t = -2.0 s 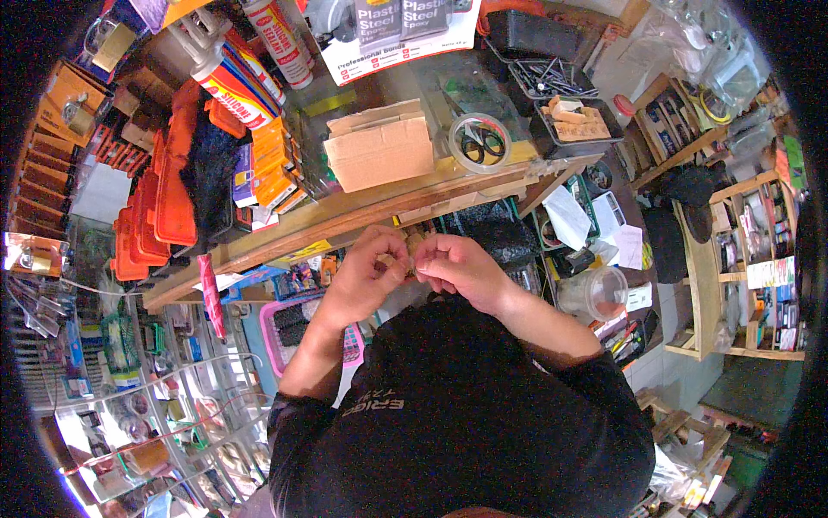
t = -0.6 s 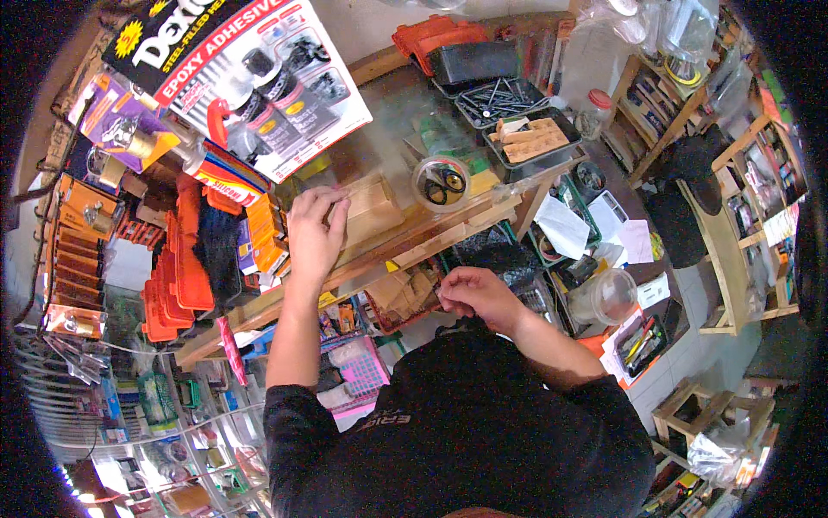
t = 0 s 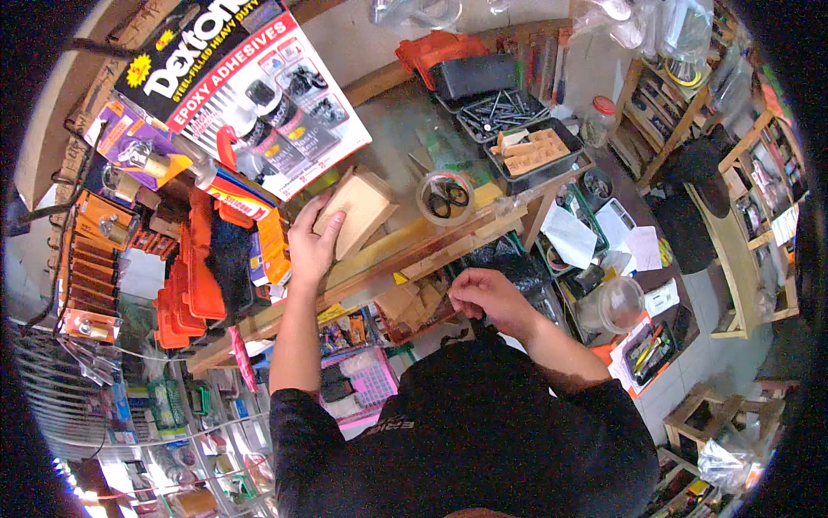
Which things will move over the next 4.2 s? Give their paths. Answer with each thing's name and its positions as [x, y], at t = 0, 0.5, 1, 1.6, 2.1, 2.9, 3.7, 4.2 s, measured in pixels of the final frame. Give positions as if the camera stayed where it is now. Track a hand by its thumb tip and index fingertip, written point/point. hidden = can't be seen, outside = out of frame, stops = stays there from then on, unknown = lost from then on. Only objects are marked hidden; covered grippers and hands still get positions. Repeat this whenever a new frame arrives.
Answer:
small brown cardboard box: [354, 214] [372, 222] [376, 225] [370, 234] [369, 237] [380, 232] [380, 228] [381, 224]
strip of clear tape: [449, 300] [430, 266] [370, 216] [370, 222] [357, 224] [367, 220] [383, 216] [398, 207]
left hand: [342, 212]/[327, 195] [343, 218]/[376, 214] [354, 243]/[354, 232] [371, 259]/[355, 223] [355, 248]/[341, 227] [354, 222]/[346, 200] [391, 252]/[340, 220] [400, 242]/[341, 222]
right hand: [452, 293]/[452, 297] [436, 263]/[435, 261] [386, 199]/[387, 198] [384, 202]/[383, 199] [373, 217]/[373, 215] [375, 220]/[376, 215] [417, 185]/[415, 182] [429, 198]/[429, 191]

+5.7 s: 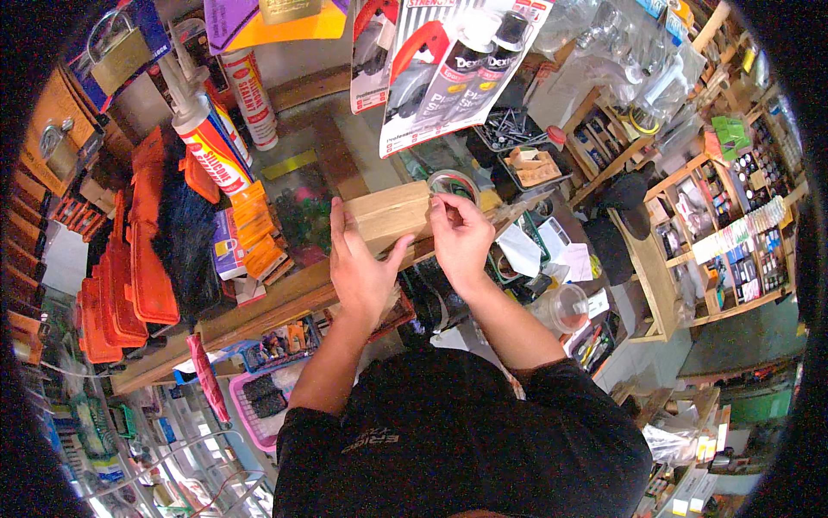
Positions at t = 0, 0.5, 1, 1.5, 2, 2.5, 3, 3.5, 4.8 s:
small brown cardboard box: [387, 216] [386, 216] [387, 216] [387, 216] [383, 216] [375, 220] [379, 219] [382, 221] [367, 200]
left hand: [407, 239]/[344, 204] [405, 238]/[345, 205] [403, 239]/[348, 214] [397, 238]/[347, 213] [382, 241]/[338, 211] [366, 252]/[328, 216] [372, 251]/[335, 217] [353, 250]/[335, 227] [341, 248]/[333, 240]
right hand: [436, 202]/[438, 198] [428, 207]/[430, 197] [420, 240]/[427, 210] [418, 236]/[429, 201] [413, 229]/[434, 193] [411, 243]/[423, 207] [413, 238]/[413, 201] [423, 229]/[419, 202] [413, 206]/[424, 199]

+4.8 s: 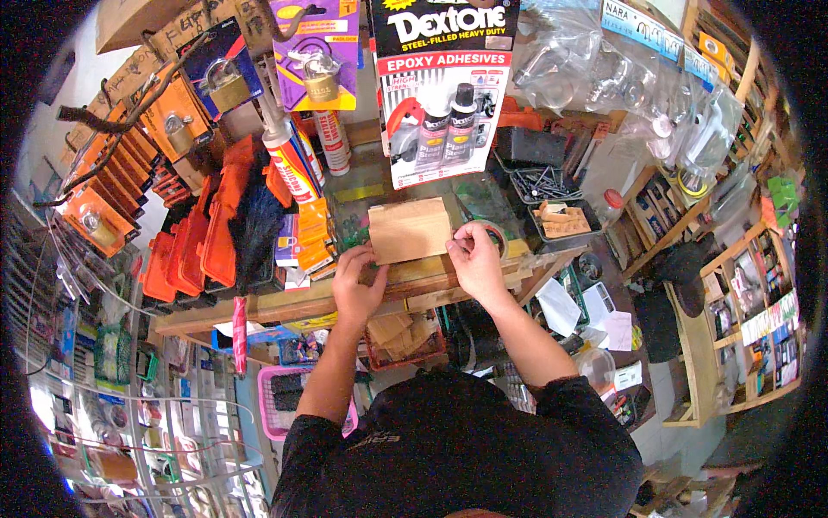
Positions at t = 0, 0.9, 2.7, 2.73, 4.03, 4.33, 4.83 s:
small brown cardboard box: [410, 231] [413, 244] stops
left hand: [381, 266]/[375, 257] [381, 273]/[370, 253] [394, 270]/[382, 256] [394, 267]/[383, 254] [388, 340]/[383, 316] [391, 396]/[379, 388] [408, 408]/[394, 411]
right hand: [449, 243]/[459, 238] [450, 261]/[462, 236] [458, 263]/[440, 239] [458, 263]/[441, 238] [483, 376]/[484, 372] [503, 388]/[505, 385] [505, 380]/[508, 375]

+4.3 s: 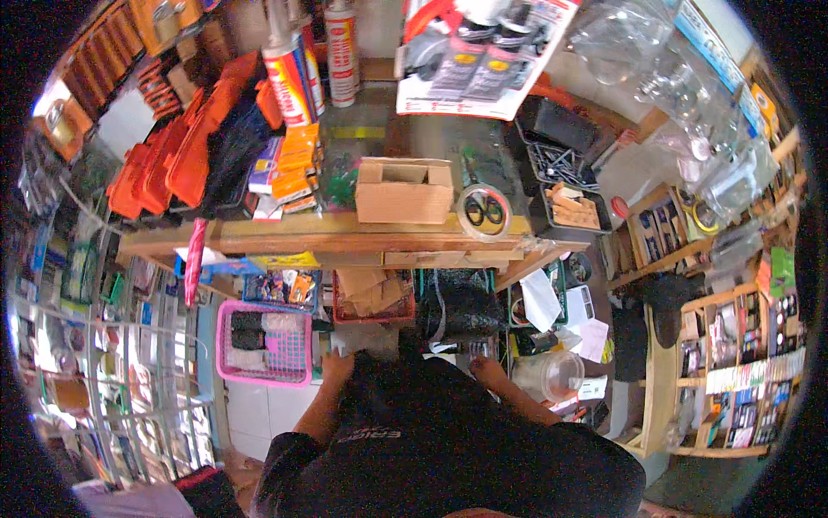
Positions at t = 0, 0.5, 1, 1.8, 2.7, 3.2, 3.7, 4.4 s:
brass padlock in blue pack: hidden hidden hidden hidden [308, 289] [295, 288] [300, 277] [289, 335]
left hand: [352, 354]/[341, 343] [368, 369]/[353, 369] [280, 358]/[280, 355] [292, 347]/[287, 342] [316, 355]/[312, 350] [319, 353]/[316, 349] [318, 346]/[316, 342] [281, 343]/[282, 340]
right hand: [468, 370]/[470, 367] [472, 362]/[476, 358] [409, 357]/[409, 354] [303, 322]/[298, 318] [301, 267]/[299, 264] [297, 295]/[299, 281] [302, 267]/[304, 264] [291, 318]/[291, 321]

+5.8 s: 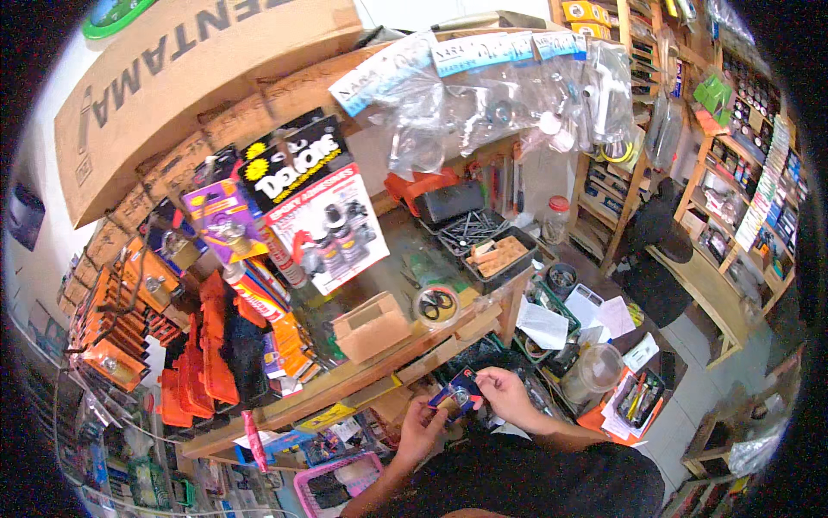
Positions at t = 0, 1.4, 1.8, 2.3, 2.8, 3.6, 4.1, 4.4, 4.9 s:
small brown cardboard box: [371, 328] [370, 327] [375, 329] [372, 323] [370, 327] [374, 331] [378, 335] [381, 338] [384, 344]
brass padlock in blue pack: [457, 394] [480, 349] [448, 344] [423, 339] [411, 336] [437, 335] [445, 340] [446, 344] [455, 356]
left hand: [444, 411]/[433, 400] [361, 350]/[346, 332] [368, 353]/[358, 348] [360, 335]/[357, 331] [370, 345]/[353, 328] [368, 356]/[333, 320] [365, 355]/[332, 322] [368, 360]/[342, 329] [370, 368]/[351, 331]
right hand: [476, 380]/[470, 382] [489, 352]/[482, 346] [453, 339]/[442, 331] [405, 325]/[408, 328] [387, 330]/[394, 322] [411, 320]/[419, 316] [421, 325]/[426, 324] [420, 329]/[426, 327] [427, 342]/[430, 339]

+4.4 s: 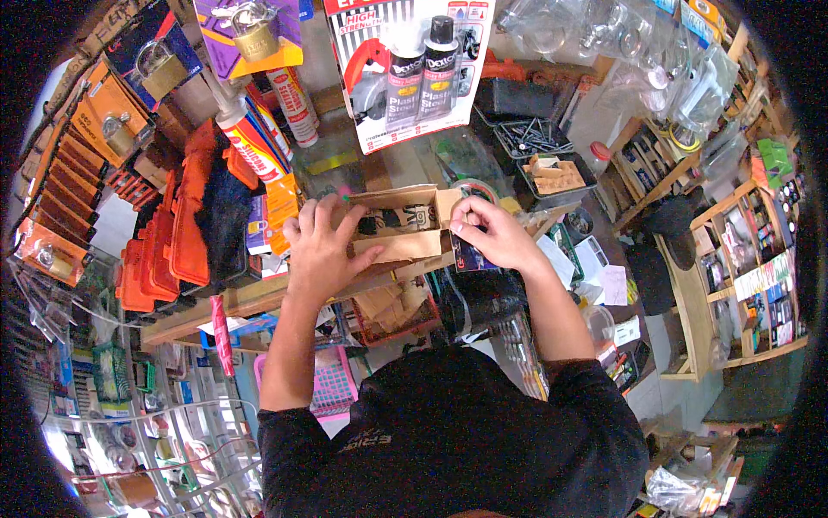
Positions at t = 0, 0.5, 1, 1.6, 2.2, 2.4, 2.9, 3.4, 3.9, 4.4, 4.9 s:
small brown cardboard box: [399, 225] [402, 235] [391, 225] [390, 212] [393, 209] [391, 214] [390, 226] [389, 240] [399, 240] [398, 240] [397, 231]
brass padlock in blue pack: [471, 253] [479, 270] [435, 226] [381, 209] [375, 215] [374, 217] [376, 222] [381, 227] [398, 226] stops
left hand: [377, 250]/[355, 204] [379, 261]/[367, 210] [380, 253]/[368, 200] [384, 240]/[365, 192] [384, 241]/[370, 194] [384, 241]/[364, 191] [368, 233]/[350, 201] [377, 255]/[357, 208] [377, 261]/[357, 210] [376, 262]/[355, 208] [373, 250]/[350, 207]
right hand: [452, 227]/[458, 227] [459, 247]/[461, 243] [438, 202]/[439, 203] [383, 197]/[382, 194] [383, 207]/[389, 206] [384, 213]/[390, 212] [389, 225]/[391, 217] [409, 245]/[404, 228] [452, 193]/[448, 185] [427, 221]/[434, 190] [425, 198]/[433, 187]

